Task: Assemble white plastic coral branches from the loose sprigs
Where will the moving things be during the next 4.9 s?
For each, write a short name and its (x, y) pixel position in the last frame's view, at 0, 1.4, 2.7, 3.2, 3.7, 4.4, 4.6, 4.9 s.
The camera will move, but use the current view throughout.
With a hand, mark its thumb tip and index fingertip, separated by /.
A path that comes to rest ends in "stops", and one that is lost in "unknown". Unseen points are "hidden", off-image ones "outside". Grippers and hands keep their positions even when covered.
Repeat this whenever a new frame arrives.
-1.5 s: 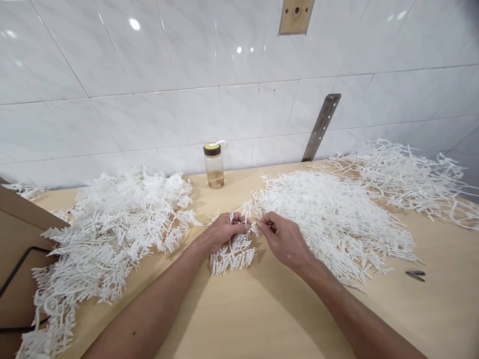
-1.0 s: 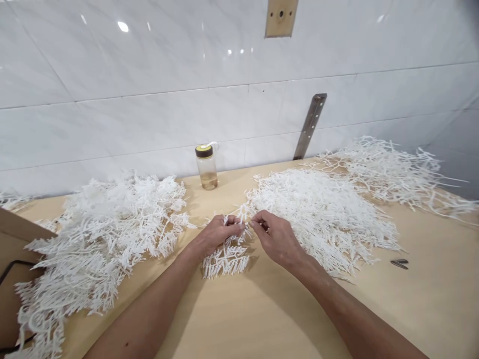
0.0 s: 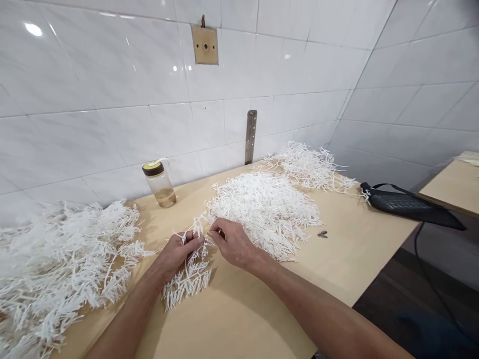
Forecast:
left hand: (206, 242)/(197, 248) (205, 244)/(200, 250) (210, 241)/(202, 251) (205, 233)/(202, 243) (208, 234)/(205, 242) (208, 233)/(203, 242) (208, 234)/(204, 245) (209, 238)/(204, 250)
right hand: (212, 232)/(213, 238) (207, 243)/(208, 246) (225, 220)/(224, 226) (233, 209)/(231, 207) (212, 236)/(207, 239) (212, 237)/(211, 242) stops

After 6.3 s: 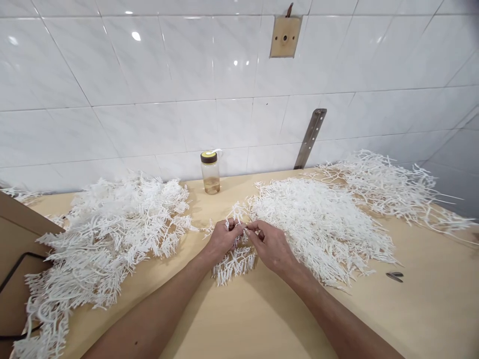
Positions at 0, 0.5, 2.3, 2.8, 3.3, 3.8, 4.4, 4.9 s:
right hand: (250, 231)/(246, 231) (252, 233)/(249, 237) (265, 222)/(263, 228) (307, 202)/(309, 203) (304, 203)/(303, 201) (248, 232)/(246, 234) (249, 231)/(250, 238) (252, 230)/(251, 235)

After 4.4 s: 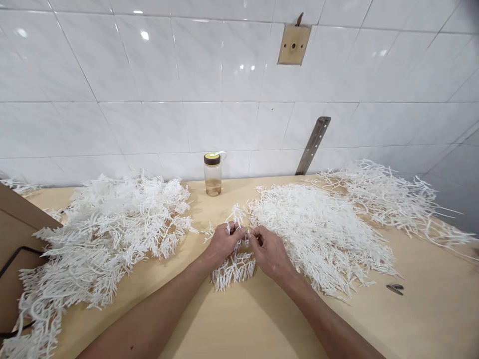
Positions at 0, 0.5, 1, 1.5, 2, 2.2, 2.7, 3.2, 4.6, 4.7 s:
right hand: (250, 235)/(251, 242) (253, 234)/(252, 239) (305, 210)/(306, 215) (272, 223)/(268, 219) (250, 234)/(249, 241) (247, 234)/(251, 246) (248, 231)/(252, 244) (247, 236)/(247, 242) (252, 237)/(252, 244) (252, 237)/(252, 243)

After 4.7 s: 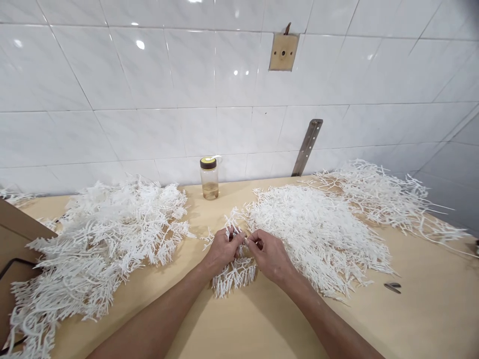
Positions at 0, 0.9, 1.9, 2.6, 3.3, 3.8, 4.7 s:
white plastic coral branch: (234, 265) (232, 259) (235, 260) (235, 262) (232, 255) (233, 254) (237, 254)
left hand: (246, 232)/(241, 242) (242, 227)/(236, 237) (248, 230)/(240, 240) (248, 233)/(242, 241) (242, 225)/(233, 234) (242, 224)/(234, 231) (241, 220)/(245, 224)
right hand: (249, 240)/(249, 247) (257, 233)/(259, 237) (249, 242)/(248, 247) (249, 245)/(246, 252) (271, 219)/(269, 227) (291, 210)/(294, 210) (249, 233)/(249, 228)

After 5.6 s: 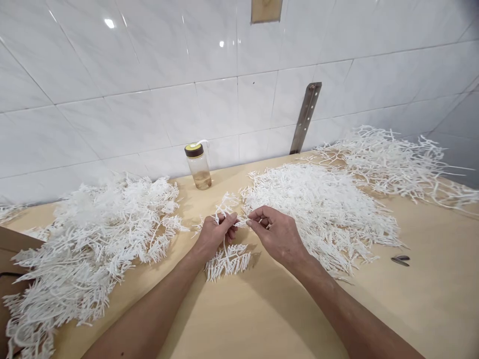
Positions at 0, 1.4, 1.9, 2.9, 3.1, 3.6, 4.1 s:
left hand: (240, 213)/(236, 227) (242, 218)/(236, 230) (243, 220)/(233, 232) (242, 218)/(231, 228) (246, 221)/(230, 228) stops
right hand: (250, 220)/(249, 220) (247, 220)/(247, 224) (248, 222)/(248, 224) (243, 224)/(245, 231) (246, 229)/(246, 233) (247, 236)/(246, 241) (246, 226)/(247, 229)

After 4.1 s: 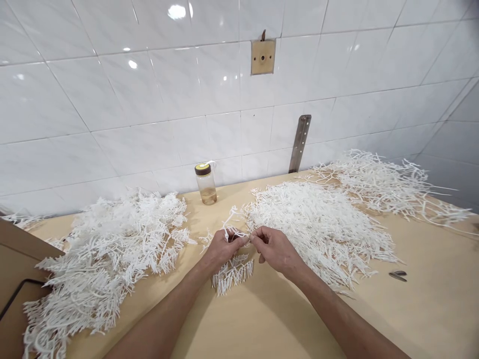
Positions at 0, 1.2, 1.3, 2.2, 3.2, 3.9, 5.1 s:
left hand: (251, 236)/(241, 245) (248, 236)/(243, 237) (247, 235)/(243, 237) (245, 227)/(235, 240) (245, 228)/(240, 235) (247, 232)/(243, 246) (248, 233)/(239, 245)
right hand: (251, 239)/(252, 242) (252, 234)/(255, 241) (251, 236)/(253, 243) (254, 234)/(251, 235) (247, 232)/(256, 245) (251, 227)/(258, 242) (247, 237)/(250, 242)

